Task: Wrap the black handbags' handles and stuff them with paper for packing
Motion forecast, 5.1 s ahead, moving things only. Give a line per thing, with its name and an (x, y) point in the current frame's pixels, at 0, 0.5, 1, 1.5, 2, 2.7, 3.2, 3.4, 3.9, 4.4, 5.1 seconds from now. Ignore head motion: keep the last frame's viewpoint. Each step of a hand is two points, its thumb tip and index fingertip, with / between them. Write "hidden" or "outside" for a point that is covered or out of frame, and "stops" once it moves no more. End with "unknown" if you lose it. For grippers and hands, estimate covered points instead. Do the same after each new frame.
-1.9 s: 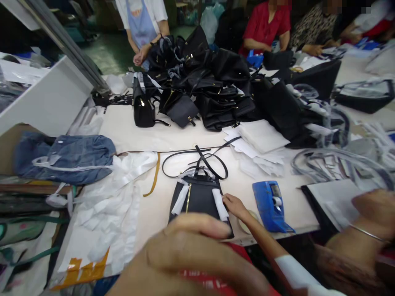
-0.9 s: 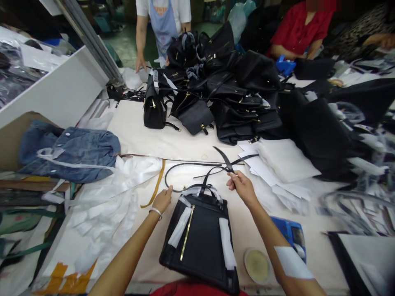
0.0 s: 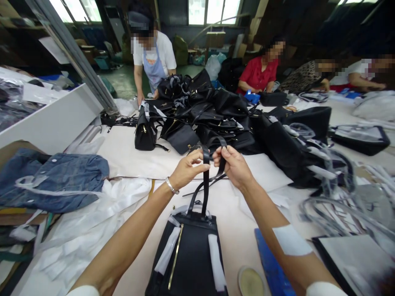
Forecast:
black handbag with gold zipper and long straps: (191, 255) (193, 253) (190, 264) (184, 287) (185, 262) (203, 248) (205, 243) (199, 239) (203, 240) (208, 243) (208, 243)
left hand: (209, 166)/(210, 162) (216, 166)/(217, 165) (186, 141)/(183, 127) (93, 283)/(90, 275) (114, 284)/(110, 282) (136, 279)/(136, 278) outside/(120, 287) (128, 288)/(130, 284) (130, 280)/(127, 274) outside outside
right hand: (225, 148)/(220, 151) (236, 122)/(223, 121) (192, 179)/(186, 178) (189, 197)/(187, 196) outside (139, 288)/(130, 275) (150, 267)/(147, 265) (146, 286)/(142, 279) outside outside outside

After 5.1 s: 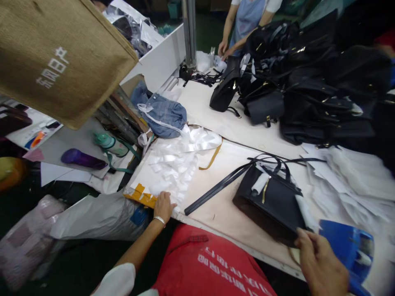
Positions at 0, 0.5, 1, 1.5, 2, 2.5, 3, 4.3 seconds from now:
clear plastic strap sleeve: hidden (174, 200) (181, 197) (191, 191) (198, 192) (195, 186) (188, 182) (188, 179)
left hand: (174, 204)/(171, 195) (177, 196)/(175, 199) (177, 193)/(179, 192) (188, 185)/(192, 180) (197, 187)/(196, 190) (195, 189)/(196, 187) (189, 182)/(188, 184) (187, 176)/(189, 180)
right hand: (297, 236)/(299, 239) (192, 201)/(195, 204) (187, 199)/(188, 197) (198, 196)/(198, 199) (204, 193)/(204, 196) (197, 183)/(198, 192) (198, 199)/(199, 197) (215, 184)/(213, 184)

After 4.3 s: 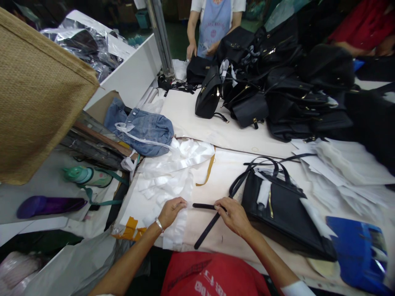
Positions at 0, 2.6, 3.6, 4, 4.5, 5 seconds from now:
clear plastic strap sleeve: (186, 206) (225, 207) (203, 195) stops
clear plastic strap sleeve: hidden hidden (181, 227) (190, 223) (194, 222) (196, 226)
left hand: (185, 204)/(188, 207) (224, 206)/(220, 206) (181, 226)/(179, 223) (190, 213)/(187, 220) (192, 213)/(189, 220) (199, 220)/(201, 207)
right hand: (218, 208)/(216, 207) (230, 205)/(229, 202) (218, 195)/(218, 190) (193, 223)/(198, 216) (201, 221)/(202, 220) (199, 228)/(200, 231)

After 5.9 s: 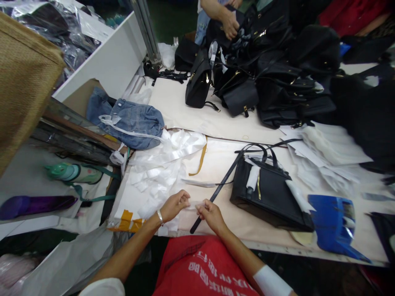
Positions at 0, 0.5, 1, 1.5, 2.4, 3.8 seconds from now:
clear plastic strap sleeve: (193, 205) (192, 206) (186, 205) (185, 202) (198, 205) (197, 188)
left hand: (189, 204)/(190, 200) (191, 206)/(189, 204) (184, 202)/(182, 203) (184, 201)/(184, 202) (198, 200)/(198, 203) (206, 188)/(210, 188)
right hand: (198, 206)/(201, 210) (196, 205)/(197, 212) (202, 216)/(202, 216) (212, 204)/(214, 204) (207, 207)/(206, 201) (215, 194)/(213, 189)

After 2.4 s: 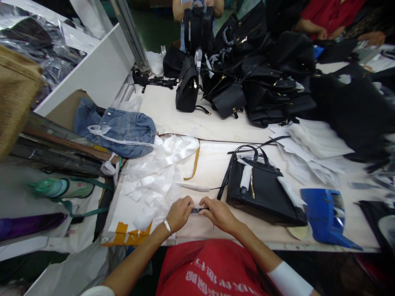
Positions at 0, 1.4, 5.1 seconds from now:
clear plastic strap sleeve: (194, 210) (192, 193) hidden
left hand: (193, 205)/(194, 208) (201, 191)/(205, 191) unknown
right hand: (202, 212)/(201, 205) (210, 197)/(208, 192) unknown

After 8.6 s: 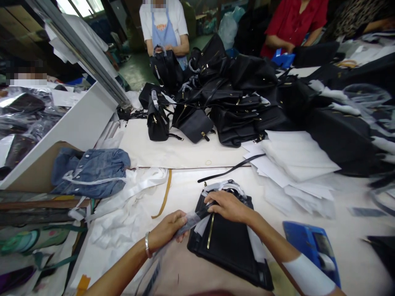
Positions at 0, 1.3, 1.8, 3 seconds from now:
black handbag with gold zipper and long straps: (230, 238) (235, 232) stops
clear plastic strap sleeve: (188, 223) (201, 224) (199, 227) (205, 230)
left hand: (188, 217)/(189, 223) (199, 208)/(200, 212) (206, 201)/(205, 205) (228, 191)/(230, 191)
right hand: (211, 210)/(207, 204) (208, 203)/(205, 203) (216, 202)/(215, 203) (233, 191)/(230, 189)

